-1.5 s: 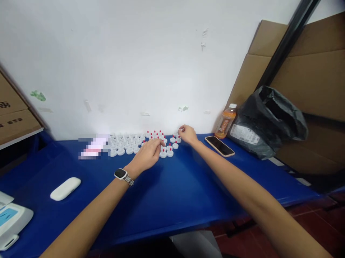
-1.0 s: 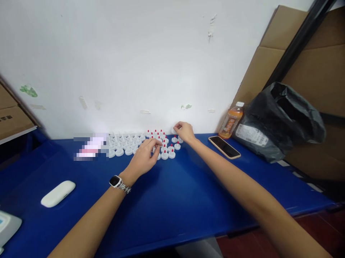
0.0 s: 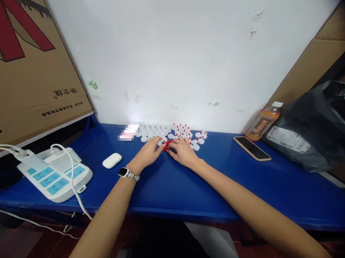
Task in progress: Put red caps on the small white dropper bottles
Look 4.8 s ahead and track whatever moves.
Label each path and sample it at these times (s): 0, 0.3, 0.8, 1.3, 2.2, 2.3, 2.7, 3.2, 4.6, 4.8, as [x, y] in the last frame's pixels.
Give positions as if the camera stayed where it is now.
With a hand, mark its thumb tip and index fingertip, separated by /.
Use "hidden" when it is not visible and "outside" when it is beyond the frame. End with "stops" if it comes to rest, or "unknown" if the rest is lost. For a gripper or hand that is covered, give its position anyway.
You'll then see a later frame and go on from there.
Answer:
small white dropper bottle: [161, 142] [162, 143] [162, 144] [165, 145] [173, 148] [173, 147] [174, 146] [177, 149] [182, 150] [184, 149]
small red cap: hidden hidden hidden hidden [175, 142] [176, 141] [176, 141] hidden [183, 145] [184, 144]
left hand: [166, 144]/[165, 142] [166, 145]/[165, 142] [166, 146]/[166, 143] [169, 147]/[168, 146] [176, 151]/[177, 148] [176, 151]/[177, 148] [175, 149]/[174, 146] [177, 152]/[174, 150] [172, 143]/[169, 135] [174, 144]/[173, 140]
right hand: [168, 151]/[168, 151] [167, 150]/[168, 150] [171, 154]/[173, 153] [172, 152]/[172, 153] [176, 141]/[178, 143] [175, 141]/[177, 144] [175, 139]/[177, 145] [176, 145]/[178, 144] [179, 147]/[180, 148] [181, 148]/[179, 147]

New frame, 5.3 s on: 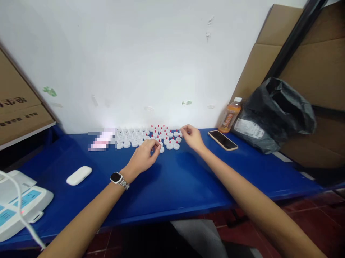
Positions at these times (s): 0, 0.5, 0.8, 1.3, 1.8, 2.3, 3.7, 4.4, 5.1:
small white dropper bottle: hidden hidden hidden [140, 144] [136, 148] [136, 148] [141, 151] [139, 150] [152, 152]
small red cap: [173, 137] [183, 130] [183, 132] hidden hidden hidden hidden hidden hidden
small red cap: hidden hidden hidden hidden hidden hidden hidden [154, 153] [153, 144]
left hand: [160, 147]/[161, 149] [176, 145]/[176, 148] [170, 139]/[170, 140] [147, 146]/[146, 145] [143, 150]/[141, 151] [144, 149]/[141, 152] [148, 152]/[144, 155] [148, 151]/[145, 153] [158, 154]/[155, 157]
right hand: [181, 130]/[180, 132] [181, 129]/[182, 129] [178, 124]/[178, 124] [152, 137]/[152, 140] [146, 148]/[148, 147] [148, 149]/[149, 150] [157, 161]/[155, 162] [154, 158]/[152, 159] [154, 145]/[152, 144]

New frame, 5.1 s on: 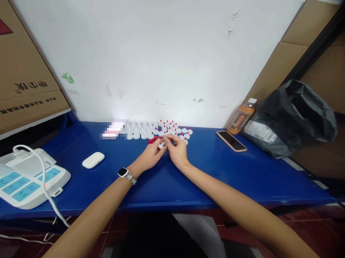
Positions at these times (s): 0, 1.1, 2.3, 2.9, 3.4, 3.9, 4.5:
small white dropper bottle: [162, 145] [161, 143] [176, 141] [180, 138] hidden hidden hidden
small red cap: [164, 137] [164, 137] [178, 137] [182, 134] hidden hidden hidden
left hand: [168, 146]/[164, 149] [167, 144]/[165, 142] [173, 137]/[174, 137] [167, 132]/[167, 133] [154, 139]/[152, 141] [150, 134]/[149, 133] [148, 129]/[147, 132]
right hand: [165, 137]/[163, 137] [164, 138]/[166, 139] [177, 141]/[176, 141] [179, 138]/[180, 133] [164, 147]/[163, 145] [161, 145]/[160, 143] [163, 148]/[161, 145]

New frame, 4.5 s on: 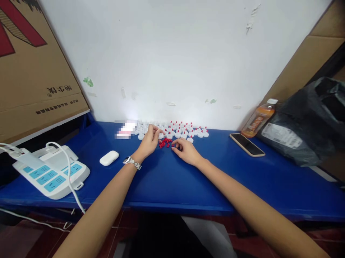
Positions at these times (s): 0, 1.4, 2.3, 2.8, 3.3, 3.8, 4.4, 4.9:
small white dropper bottle: [155, 132] [171, 146] [176, 143] hidden hidden hidden hidden hidden
small white dropper bottle: hidden hidden hidden hidden [149, 137] [152, 136] [156, 139] [158, 140]
small red cap: [172, 145] [172, 139] [179, 139] hidden hidden hidden hidden hidden
left hand: [160, 130]/[159, 132] [174, 151]/[173, 145] [162, 145]/[164, 138] [153, 139]/[153, 137] [154, 139]/[151, 133] [158, 138]/[154, 133] [160, 141]/[160, 137] [165, 141]/[161, 146]
right hand: [174, 149]/[172, 146] [173, 139]/[176, 144] [178, 141]/[179, 140] [163, 134]/[163, 133] [157, 132]/[156, 134] [155, 131]/[155, 133] [168, 147]/[168, 148] [168, 146]/[168, 147]

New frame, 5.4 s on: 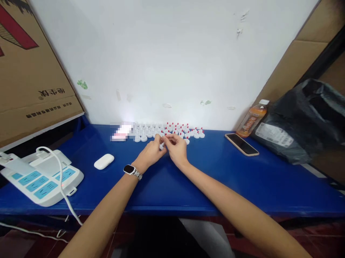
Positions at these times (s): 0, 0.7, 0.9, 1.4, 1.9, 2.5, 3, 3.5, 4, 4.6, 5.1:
small white dropper bottle: [162, 145] [163, 144] [162, 144] [161, 143] [173, 143] [173, 139] hidden hidden hidden hidden hidden
small red cap: [163, 138] [163, 136] [163, 136] [164, 140] [175, 139] [175, 136] hidden hidden hidden hidden hidden
left hand: [166, 147]/[163, 143] [167, 144]/[165, 139] [167, 142]/[163, 137] [166, 143]/[163, 134] [153, 139]/[154, 139] [152, 132]/[149, 128] [152, 133]/[152, 134] [153, 141]/[155, 140] [155, 136]/[153, 138] [157, 130]/[157, 137] [165, 146]/[163, 136]
right hand: [164, 137]/[164, 138] [165, 136]/[164, 137] [165, 136]/[164, 141] [168, 132]/[166, 142] [175, 140]/[177, 141] [173, 142]/[172, 136] [167, 143]/[167, 143] [165, 146]/[166, 145] [164, 146]/[166, 147] [168, 139]/[168, 140] [167, 137]/[168, 139]

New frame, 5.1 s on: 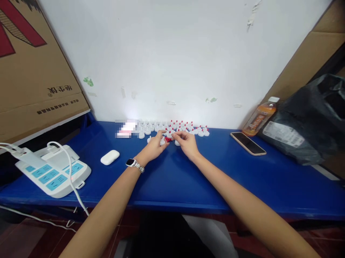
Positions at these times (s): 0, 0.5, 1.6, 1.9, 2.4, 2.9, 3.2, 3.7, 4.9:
small white dropper bottle: [163, 141] [166, 145] [164, 141] [164, 141] [176, 142] [177, 146] [180, 143] hidden hidden
small white dropper bottle: [149, 140] [149, 140] hidden hidden hidden [151, 139] [151, 140] [160, 138] [160, 135]
small red cap: [172, 135] [168, 137] [166, 138] [166, 138] [177, 138] [178, 140] [180, 139] hidden hidden
left hand: [170, 143]/[168, 133] [168, 148]/[170, 131] [169, 141]/[164, 145] [169, 141]/[164, 146] [156, 135]/[153, 136] [154, 141]/[152, 139] [154, 142]/[151, 137] [164, 142]/[162, 137] [163, 135]/[161, 139]
right hand: [172, 134]/[172, 136] [168, 138]/[168, 139] [168, 136]/[170, 139] [171, 134]/[170, 142] [176, 139]/[177, 140] [178, 144]/[176, 145] [179, 141]/[178, 140] [169, 140]/[168, 140] [168, 146]/[168, 146]

